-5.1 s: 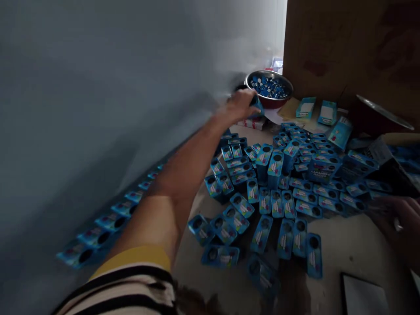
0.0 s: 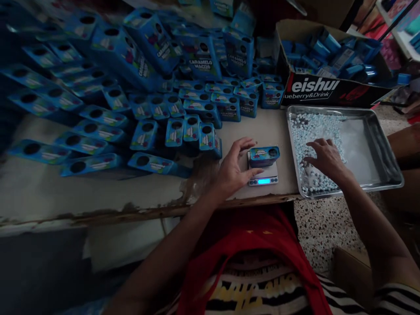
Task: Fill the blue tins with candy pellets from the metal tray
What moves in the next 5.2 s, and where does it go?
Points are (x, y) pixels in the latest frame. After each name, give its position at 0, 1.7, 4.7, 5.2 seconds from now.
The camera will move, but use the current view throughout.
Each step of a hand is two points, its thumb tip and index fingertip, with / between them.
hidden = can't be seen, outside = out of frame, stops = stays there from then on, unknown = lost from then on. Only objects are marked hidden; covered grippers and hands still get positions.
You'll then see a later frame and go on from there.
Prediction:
blue candy tin: (263, 156) outside hidden hidden
left hand: (262, 168)/(251, 139) outside (240, 170)/(235, 139) (263, 166)/(255, 151)

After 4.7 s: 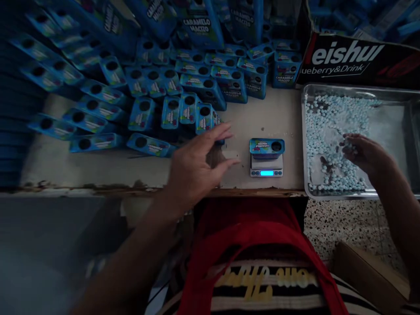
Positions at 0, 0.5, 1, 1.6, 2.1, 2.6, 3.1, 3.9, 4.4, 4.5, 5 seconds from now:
blue candy tin: (266, 148) (267, 149) (307, 135) (322, 139) (266, 149) (266, 150) (266, 150) (283, 141) (277, 135) (274, 134) (268, 131)
left hand: (239, 161)/(233, 125) (268, 158)/(260, 140) (313, 145)/(307, 128) (322, 146)/(318, 131) (267, 157)/(257, 142) (228, 161)/(215, 139) (233, 160)/(224, 139) (277, 152)/(290, 148) (273, 149)/(290, 144) (270, 146)/(288, 141) (262, 144)/(283, 133)
right hand: (345, 139)/(343, 144) (321, 155)/(326, 153) (325, 133)/(330, 132) (345, 134)/(348, 133) (341, 146)/(344, 144) (312, 138)/(314, 135) (283, 132)/(291, 131) (324, 140)/(319, 135) (298, 148)/(296, 141) (294, 146)/(292, 138) (285, 135)/(282, 131)

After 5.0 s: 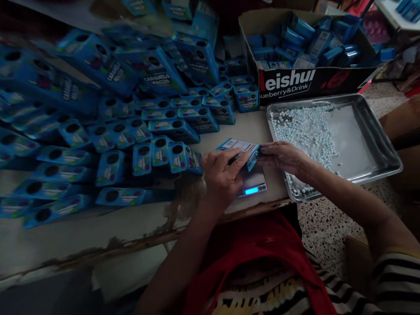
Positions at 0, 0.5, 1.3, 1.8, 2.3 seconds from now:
blue candy tin: (240, 153) (236, 149) (249, 156) (191, 187) outside
left hand: (237, 165)/(253, 151) (232, 163)/(249, 149) (250, 160)/(243, 151) (195, 200)/(180, 182) outside
right hand: (257, 152)/(253, 149) (262, 156)/(255, 148) (257, 146)/(253, 148) (289, 147)/(288, 142) (196, 170)/(194, 157)

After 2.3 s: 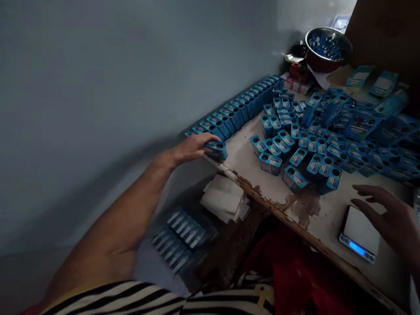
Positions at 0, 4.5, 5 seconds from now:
blue candy tin: (215, 150) (222, 160) (222, 160)
right hand: (353, 200)/(352, 190) outside (419, 276)/outside

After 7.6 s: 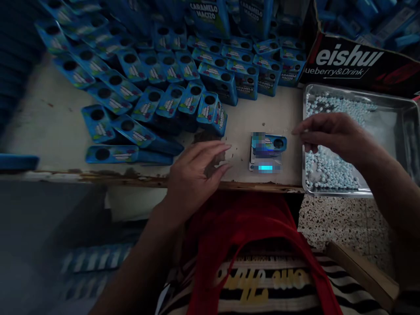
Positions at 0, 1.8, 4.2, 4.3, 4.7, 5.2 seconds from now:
blue candy tin: (270, 144) outside (25, 145) stops
blue candy tin: (118, 155) (124, 156) (271, 142) stops
left hand: (231, 162)/(232, 149) outside (197, 165)/(195, 153) (212, 162)/(212, 150) (250, 158)/(245, 139) (230, 157)/(226, 143)
right hand: (294, 139)/(293, 136) (129, 139)/(125, 153) unknown

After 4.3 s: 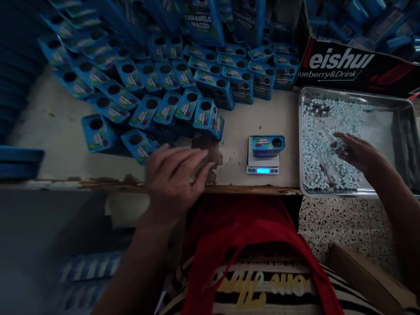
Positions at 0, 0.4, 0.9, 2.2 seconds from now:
left hand: (208, 166)/(209, 154) (247, 161)/(242, 143) (226, 160)/(223, 147) (227, 166)/(218, 144)

